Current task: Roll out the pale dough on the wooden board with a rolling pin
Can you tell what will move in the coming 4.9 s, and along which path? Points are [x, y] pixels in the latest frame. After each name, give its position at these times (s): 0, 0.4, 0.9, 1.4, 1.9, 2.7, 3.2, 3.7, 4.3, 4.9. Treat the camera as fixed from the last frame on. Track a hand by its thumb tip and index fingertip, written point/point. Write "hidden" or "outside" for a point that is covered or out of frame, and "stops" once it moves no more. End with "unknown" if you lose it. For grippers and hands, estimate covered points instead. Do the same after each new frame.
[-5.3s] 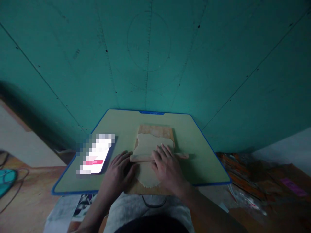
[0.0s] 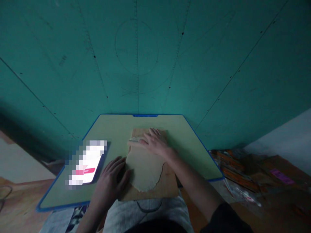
wooden rolling pin: [151, 144] [152, 160] [150, 156] [151, 140] [151, 145] [152, 144] [153, 139] [155, 141] [161, 140] [155, 154]
right hand: [138, 142]/[144, 136] [133, 173]/[139, 152] [130, 164]/[136, 146] [140, 135]/[145, 130] [136, 145]/[141, 134] [144, 144]/[147, 142] [144, 139]/[149, 138] [145, 140]/[150, 138] [153, 136]/[157, 137] [143, 156]/[143, 150]

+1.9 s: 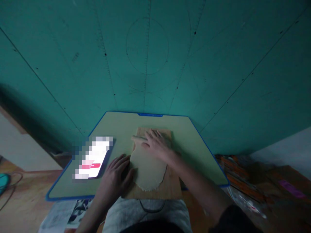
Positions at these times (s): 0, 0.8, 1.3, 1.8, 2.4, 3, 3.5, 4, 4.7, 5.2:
wooden rolling pin: [155, 145] [156, 144] [157, 139] [159, 141] [165, 140] [159, 154] [159, 138] [157, 152] [156, 155] [155, 148]
right hand: [141, 144]/[146, 133] [148, 143]/[151, 142] [148, 138]/[153, 138] [150, 139]/[154, 138] [157, 136]/[161, 137] [147, 155]/[147, 149] [154, 133]/[154, 132] [144, 152]/[147, 142] [139, 171]/[142, 150] [143, 155]/[145, 142]

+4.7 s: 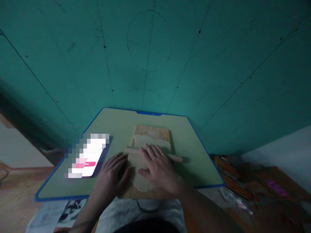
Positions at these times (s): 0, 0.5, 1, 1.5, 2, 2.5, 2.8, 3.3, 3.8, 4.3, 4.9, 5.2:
wooden rolling pin: [154, 155] [153, 148] [162, 147] [166, 146] [166, 149] [169, 169] [168, 166] [175, 175] [222, 178] [191, 179] stops
left hand: [130, 167]/[130, 160] [132, 170]/[130, 158] [132, 169]/[129, 155] [130, 169]/[130, 156] [128, 166]/[125, 154] [125, 166]/[125, 157] [128, 168]/[128, 160] [137, 171]/[140, 158] [162, 171]/[162, 155] [164, 168]/[161, 153] [161, 176]/[158, 159] [160, 165]/[156, 149]
right hand: [137, 170]/[140, 149] [140, 154]/[143, 140] [158, 148]/[155, 145] [164, 149]/[162, 145] [149, 148]/[150, 142] [158, 177]/[151, 166] [159, 171]/[152, 160] [173, 179]/[163, 173] [216, 173]/[212, 163] [186, 166]/[182, 167] [187, 165]/[183, 168] [187, 164]/[183, 170]

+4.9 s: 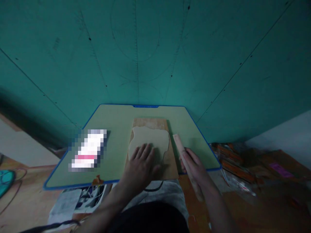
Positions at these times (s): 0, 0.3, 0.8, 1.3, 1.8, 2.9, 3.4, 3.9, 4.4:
wooden rolling pin: [187, 164] [187, 164] [186, 164] [185, 165] [184, 164] [184, 165] [172, 135] [168, 133] [170, 133]
left hand: [159, 164]/[155, 148] [157, 154]/[153, 140] [160, 157]/[155, 141] [161, 156]/[155, 141] [160, 155]/[155, 141] [159, 158]/[156, 142] [131, 153]/[130, 142] [132, 155]/[132, 143] [132, 155]/[132, 143]
right hand: [182, 151]/[179, 155] [182, 150]/[180, 156] [178, 149]/[178, 155] [176, 149]/[177, 154] [179, 149]/[179, 154] [182, 150]/[176, 150] [168, 122]/[165, 127] [163, 121]/[158, 127] [164, 120]/[162, 125]

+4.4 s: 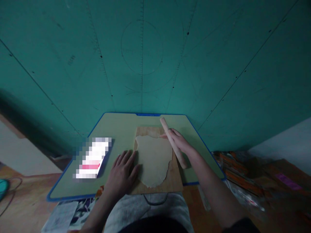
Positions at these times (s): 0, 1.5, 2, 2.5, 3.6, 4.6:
wooden rolling pin: [173, 142] [157, 145] [156, 148] hidden [155, 154] [154, 146]
left hand: [136, 164]/[136, 151] [144, 171]/[135, 154] [144, 170]/[135, 153] [143, 170]/[135, 154] stops
right hand: [167, 129]/[165, 134] [143, 151]/[144, 138] [142, 155]/[143, 141] unknown

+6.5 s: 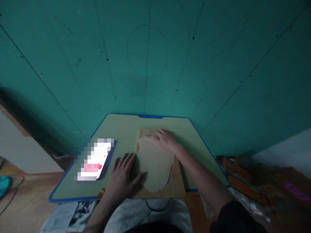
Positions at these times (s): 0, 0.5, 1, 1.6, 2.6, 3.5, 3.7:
wooden rolling pin: [161, 151] [164, 156] [160, 146] [162, 138] [161, 160] [159, 174] [156, 163]
left hand: [141, 171]/[136, 155] [142, 172]/[135, 156] [142, 172]/[136, 156] [143, 174]/[137, 156] [126, 162]/[129, 156] [121, 161]/[128, 161] [118, 160]/[126, 160]

